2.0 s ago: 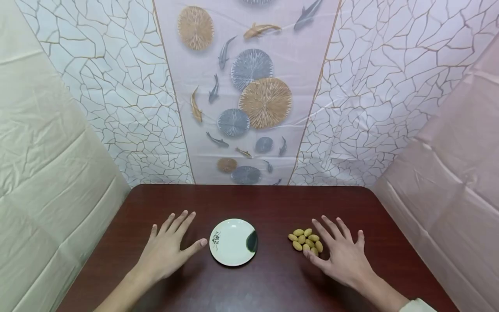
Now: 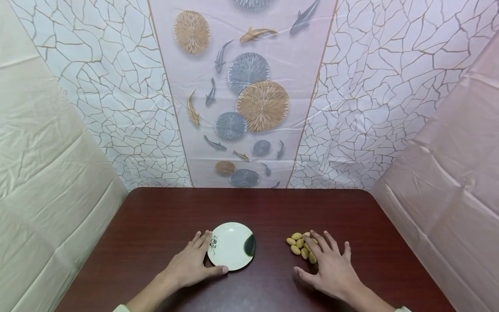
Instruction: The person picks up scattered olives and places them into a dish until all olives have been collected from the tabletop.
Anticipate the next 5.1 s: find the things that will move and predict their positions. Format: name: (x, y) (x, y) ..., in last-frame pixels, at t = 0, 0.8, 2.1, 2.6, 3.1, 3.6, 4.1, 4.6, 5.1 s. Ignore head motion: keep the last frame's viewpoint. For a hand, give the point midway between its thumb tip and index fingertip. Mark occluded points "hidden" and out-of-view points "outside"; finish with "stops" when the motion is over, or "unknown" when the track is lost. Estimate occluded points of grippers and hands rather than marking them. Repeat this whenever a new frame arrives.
yellow-green olive: (296, 250) (296, 250) (296, 250) (296, 250) (294, 248) (290, 245) (282, 243) (273, 244) (265, 241)
right hand: (303, 249) (303, 252) (297, 251) (297, 249) (297, 249) (294, 246) (286, 243) (277, 243) (269, 242)

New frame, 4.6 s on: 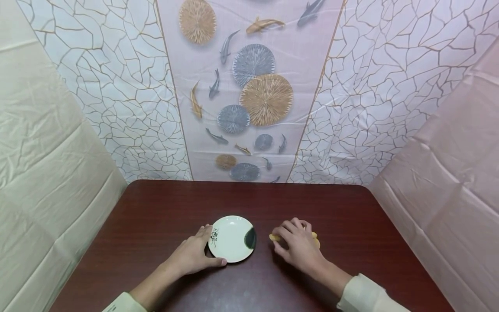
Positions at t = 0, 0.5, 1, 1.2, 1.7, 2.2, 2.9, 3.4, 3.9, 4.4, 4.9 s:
yellow-green olive: (274, 237) (267, 235) (259, 235) (256, 236) (249, 236) (242, 237) (234, 238) stops
right hand: (278, 237) (271, 236) (263, 236) (260, 236) (253, 236) (247, 237) (239, 239) (237, 240) (237, 241) (238, 239) (246, 238)

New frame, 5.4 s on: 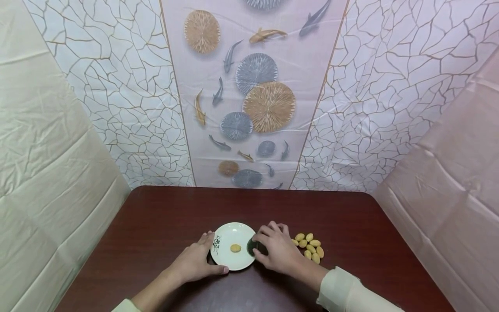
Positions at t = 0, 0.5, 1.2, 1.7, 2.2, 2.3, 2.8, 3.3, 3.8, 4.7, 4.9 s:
yellow-green olive: (295, 243) (295, 243) (295, 243) (295, 243) (294, 243) (294, 243) (291, 241) (286, 239) (278, 238) (261, 239) (258, 240)
right hand: (258, 245) (268, 244) (285, 240) (291, 240) (294, 242) (294, 242) (293, 242) (287, 240) (279, 239) (262, 240) (259, 241)

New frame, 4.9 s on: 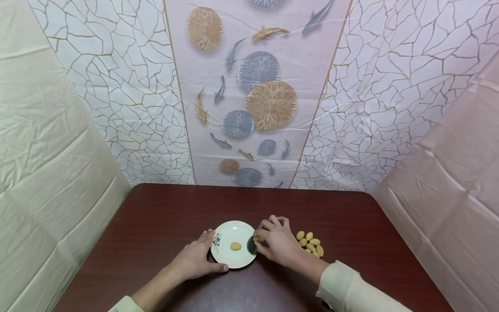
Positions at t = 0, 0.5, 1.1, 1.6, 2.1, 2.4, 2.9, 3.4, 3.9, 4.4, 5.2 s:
yellow-green olive: (258, 238) (253, 242) (248, 245) (241, 251) (233, 255) stops
right hand: (260, 240) (254, 242) (250, 247) (243, 253) (236, 256) (233, 254) (231, 252) (239, 249) (256, 247) (271, 242) (292, 246)

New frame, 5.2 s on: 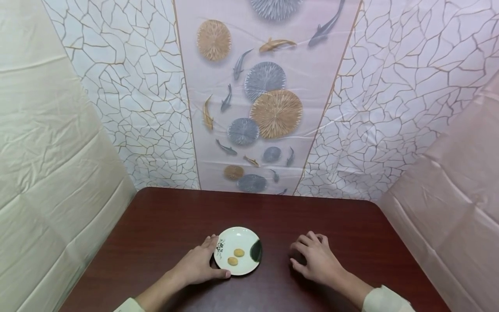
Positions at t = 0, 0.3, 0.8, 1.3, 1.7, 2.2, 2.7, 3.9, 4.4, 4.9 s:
yellow-green olive: (311, 262) (311, 262) (311, 262) (311, 262) (311, 263) (310, 261) (300, 254) (288, 247) (283, 246) (276, 247)
right hand: (295, 253) (302, 255) (308, 259) (310, 261) (310, 261) (311, 261) (301, 254) (290, 248) (286, 248) (279, 248)

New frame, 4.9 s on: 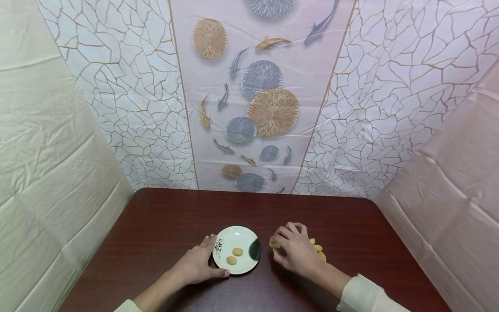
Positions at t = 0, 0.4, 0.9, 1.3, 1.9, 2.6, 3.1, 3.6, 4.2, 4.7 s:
yellow-green olive: (274, 245) (272, 244) (267, 244) (263, 244) (258, 246) (254, 249) (251, 253) (246, 256) (243, 259) (244, 260)
right hand: (277, 246) (274, 246) (270, 245) (265, 246) (261, 248) (256, 252) (253, 254) (248, 258) stops

